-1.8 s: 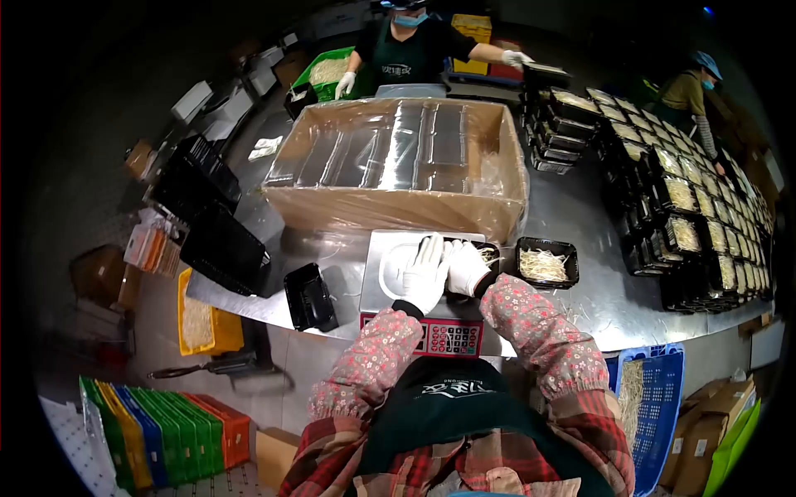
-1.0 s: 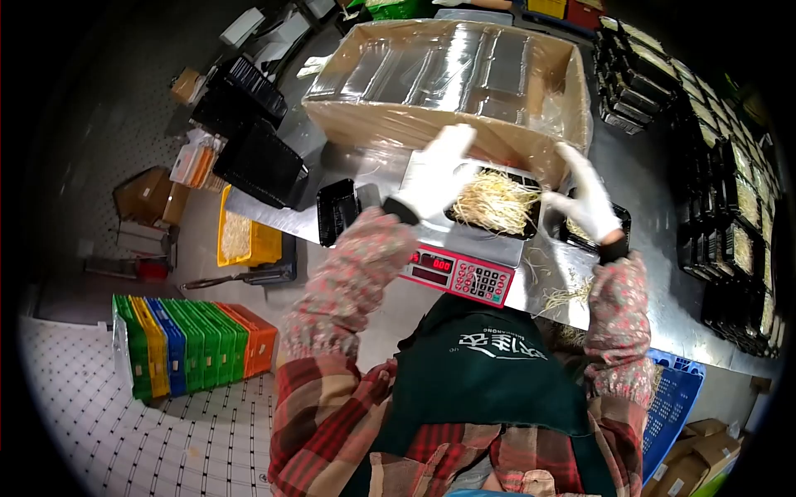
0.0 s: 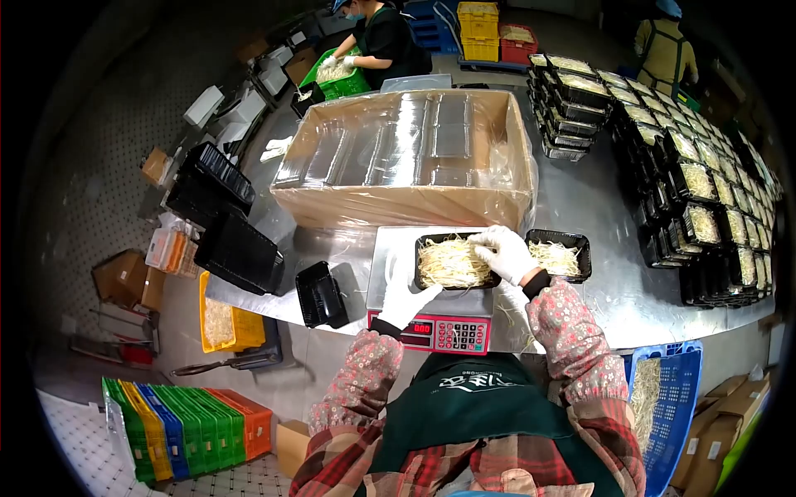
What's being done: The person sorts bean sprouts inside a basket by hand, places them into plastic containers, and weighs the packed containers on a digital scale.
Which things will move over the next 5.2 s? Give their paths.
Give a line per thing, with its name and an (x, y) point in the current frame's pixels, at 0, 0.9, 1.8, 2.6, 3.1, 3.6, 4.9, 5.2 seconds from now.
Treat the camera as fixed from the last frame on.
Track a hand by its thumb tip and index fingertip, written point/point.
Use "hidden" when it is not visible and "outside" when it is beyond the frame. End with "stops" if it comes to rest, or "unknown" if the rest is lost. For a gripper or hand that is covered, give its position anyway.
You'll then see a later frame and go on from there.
left hand: (436, 286)/(407, 249) (473, 286)/(466, 244) (589, 311)/(595, 293) (663, 378)/(667, 372) (625, 400)/(652, 390) (635, 405)/(642, 407) (640, 399)/(647, 392) (642, 403)/(647, 395)
right hand: (476, 251)/(473, 240) (476, 238)/(479, 221) (657, 406)/(673, 406) (660, 432)/(666, 427) (627, 431)/(654, 416) (654, 417)/(655, 412) (641, 414)/(649, 407) (642, 404)/(643, 405)

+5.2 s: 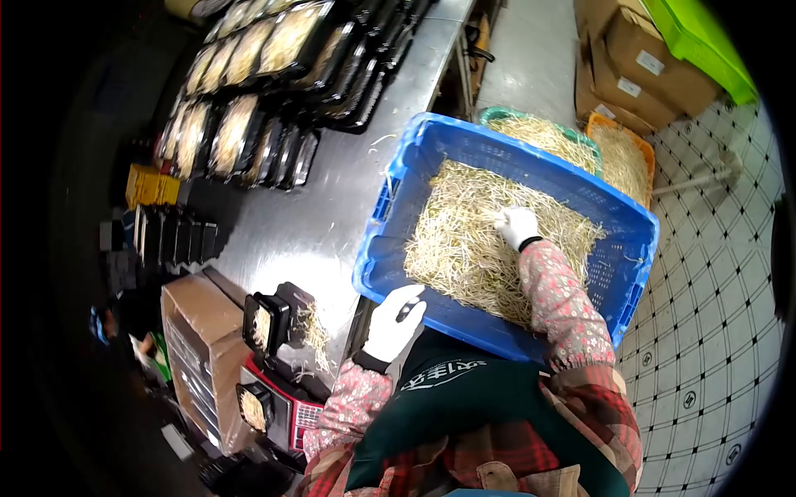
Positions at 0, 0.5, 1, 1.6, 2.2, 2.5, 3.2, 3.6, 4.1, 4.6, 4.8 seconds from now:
clear plastic lid: hidden hidden hidden hidden hidden hidden hidden hidden (209, 371) (196, 446) (218, 444)
small handful of bean sprouts: (500, 220) (317, 278) (229, 421) hidden hidden hidden hidden hidden hidden hidden hidden
left hand: (422, 309)/(419, 290) (303, 413)/(294, 403) (239, 440)/(230, 435) (248, 420)/(235, 412) (229, 438)/(218, 432) (248, 419)/(236, 412) (244, 438)/(223, 433) (251, 406)/(243, 402) (231, 431)/(223, 425) (200, 453)/(197, 447) (231, 454)/(225, 449)
right hand: (496, 224)/(502, 219) (321, 290)/(321, 281) (227, 420)/(223, 415) (229, 386)/(230, 381) (226, 411)/(207, 398) (254, 424)/(237, 417) (233, 343)/(234, 340) (240, 422)/(232, 401) (201, 365)/(202, 359) (195, 455)/(185, 455) (203, 430)/(189, 423)

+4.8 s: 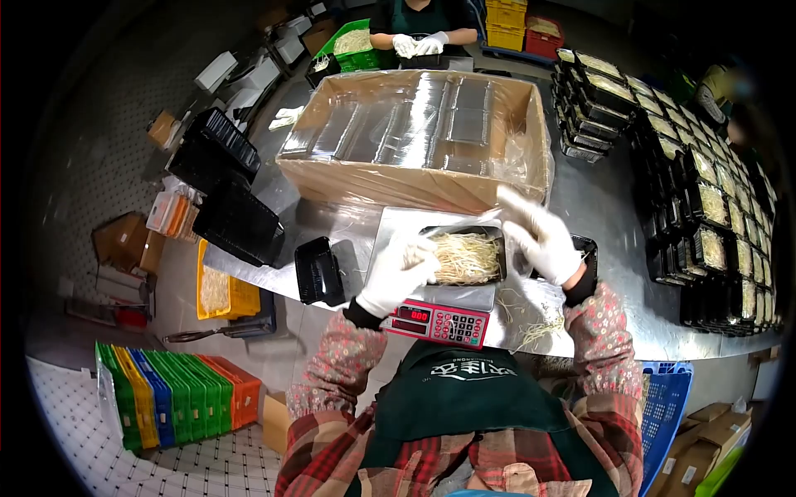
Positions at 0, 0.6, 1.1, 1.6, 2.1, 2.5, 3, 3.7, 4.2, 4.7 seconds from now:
black plastic tray of bean sprouts: (463, 256) (461, 255) (462, 257) (532, 294) (664, 312) (672, 303) stops
clear plastic lid: (464, 247) (461, 254) (462, 255) (535, 293) (665, 312) (673, 302) stops
left hand: (433, 264)/(431, 247) (428, 233)/(431, 228) (424, 279)/(424, 274) (489, 281)/(489, 272) (547, 270)/(552, 260) (549, 273)/(551, 262) (625, 375)/(639, 356) (593, 384)/(603, 372) (621, 375)/(619, 362) (627, 417)/(620, 405)
right hand: (506, 231)/(504, 192) (490, 228)/(485, 229) (498, 274)/(506, 274) (566, 301)/(571, 281) (663, 321)/(663, 323) (664, 322)/(670, 332) (621, 440)/(625, 434) (604, 419)/(617, 412) (634, 404)/(637, 408) (629, 444)/(629, 443)

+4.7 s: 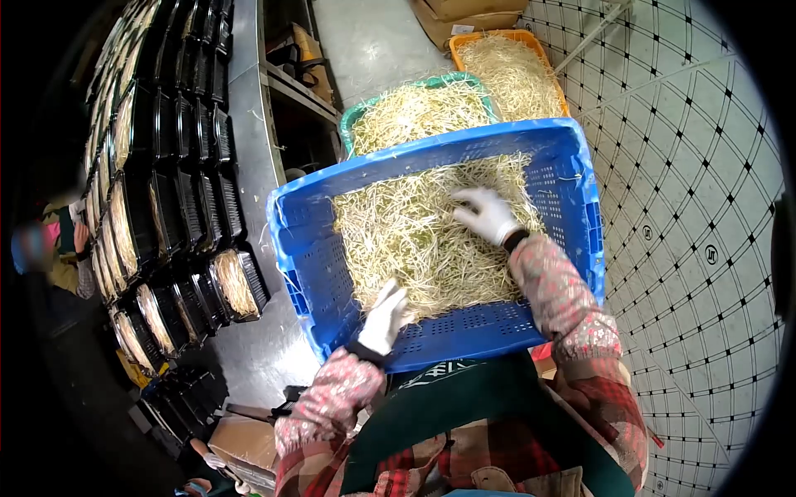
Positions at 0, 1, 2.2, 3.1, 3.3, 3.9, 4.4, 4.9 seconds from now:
left hand: (400, 292)/(393, 278) (451, 247)/(464, 253) (418, 264)/(390, 206) (367, 263)/(351, 230) (370, 267)/(356, 240) (403, 225)/(379, 188) (395, 229)/(372, 180) (412, 250)/(407, 204)
right hand: (453, 214)/(456, 190) (472, 235)/(476, 211) (416, 245)/(412, 192) (445, 220)/(445, 177) (450, 218)/(444, 197) (417, 215)/(420, 174) (425, 224)/(407, 171) (443, 235)/(432, 192)

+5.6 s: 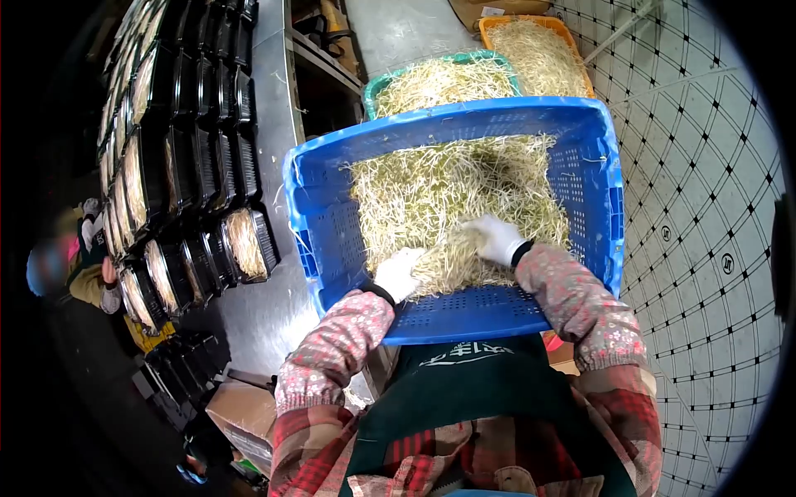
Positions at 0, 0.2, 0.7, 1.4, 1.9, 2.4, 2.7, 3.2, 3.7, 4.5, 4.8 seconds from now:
left hand: (421, 281)/(423, 249) (408, 261)/(392, 226) (385, 271)/(382, 249) (405, 235)/(400, 229) (399, 247)/(404, 239) (400, 241)/(415, 241) (402, 254)/(385, 247) (427, 301)/(404, 246) (418, 271)/(409, 245) (394, 233)/(376, 236) (412, 245)/(415, 235)
right hand: (480, 248)/(466, 228) (476, 234)/(467, 211) (498, 218)/(494, 191) (428, 240)/(433, 214) (428, 236)/(433, 200) (406, 256)/(404, 227) (421, 190)/(425, 162) (459, 302)/(441, 245) (466, 250)/(449, 216) (467, 190)/(490, 166) (431, 237)/(436, 204)

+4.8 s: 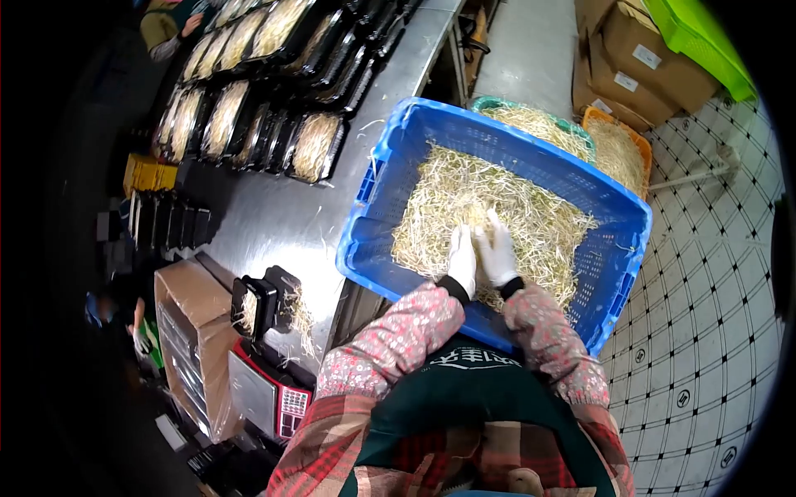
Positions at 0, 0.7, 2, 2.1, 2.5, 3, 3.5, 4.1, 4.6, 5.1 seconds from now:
black plastic tray of bean sprouts: (247, 309) (247, 309) (219, 390) (228, 398) (240, 403) (240, 403) hidden hidden hidden hidden
large bunch of bean sprouts: (475, 224) (474, 226) (286, 264) (291, 262) (297, 247) stops
left hand: (460, 228)/(460, 225) (337, 303)/(342, 289) (232, 409)/(225, 407) (240, 416)/(234, 413) (241, 400)/(233, 395) (261, 291)/(249, 279) (426, 258)/(435, 197) (463, 230)/(473, 190) (434, 280)/(459, 253) (455, 272)/(455, 241)
right hand: (476, 231)/(493, 211) (479, 250)/(476, 207) (266, 297)/(238, 283) (277, 291)/(241, 275) (267, 246)/(261, 211) (496, 251)/(520, 219) (503, 286)/(481, 251) (488, 224)/(494, 184) (499, 301)/(494, 263) (474, 271)/(479, 256)

